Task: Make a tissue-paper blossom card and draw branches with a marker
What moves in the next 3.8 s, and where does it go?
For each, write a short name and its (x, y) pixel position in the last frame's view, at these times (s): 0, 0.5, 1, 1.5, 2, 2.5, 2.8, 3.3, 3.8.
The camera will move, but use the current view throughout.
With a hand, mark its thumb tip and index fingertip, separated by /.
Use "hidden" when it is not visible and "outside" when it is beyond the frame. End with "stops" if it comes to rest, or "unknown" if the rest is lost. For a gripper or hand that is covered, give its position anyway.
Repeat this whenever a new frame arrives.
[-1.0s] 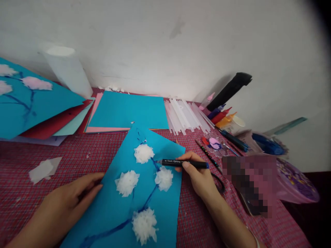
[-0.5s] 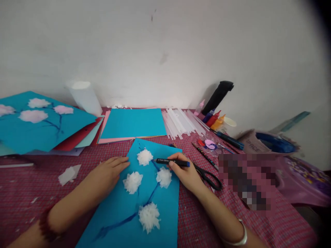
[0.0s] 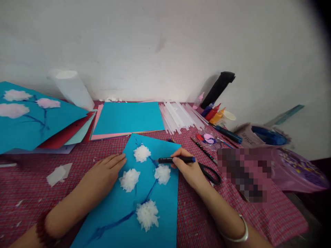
black marker with blue end: (175, 161) (177, 158) (177, 160) (172, 157) (177, 162) (176, 161) (177, 162) (181, 165) (182, 169)
right hand: (173, 159)/(172, 159) (175, 156)/(175, 158) (174, 156)/(173, 159) (171, 156)/(171, 156) (175, 157)/(174, 160) (174, 157)/(173, 159) (175, 157)/(174, 159) (179, 159)/(176, 163) (175, 166)/(177, 167)

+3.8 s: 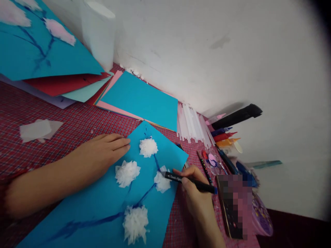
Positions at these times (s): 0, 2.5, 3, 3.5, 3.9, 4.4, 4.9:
blue card with white tissue blossoms: (132, 190) (157, 194) (162, 148) (159, 150) (159, 136) (160, 145) (159, 143)
black marker with blue end: (188, 183) hidden (210, 172) (194, 172) (191, 166) (195, 173) (195, 172)
left hand: (109, 151)/(130, 150) (89, 237)/(100, 162) (115, 158)/(120, 147) (110, 160)/(118, 152) (74, 121)/(84, 121) (53, 143)/(68, 149) (20, 152)/(22, 168)

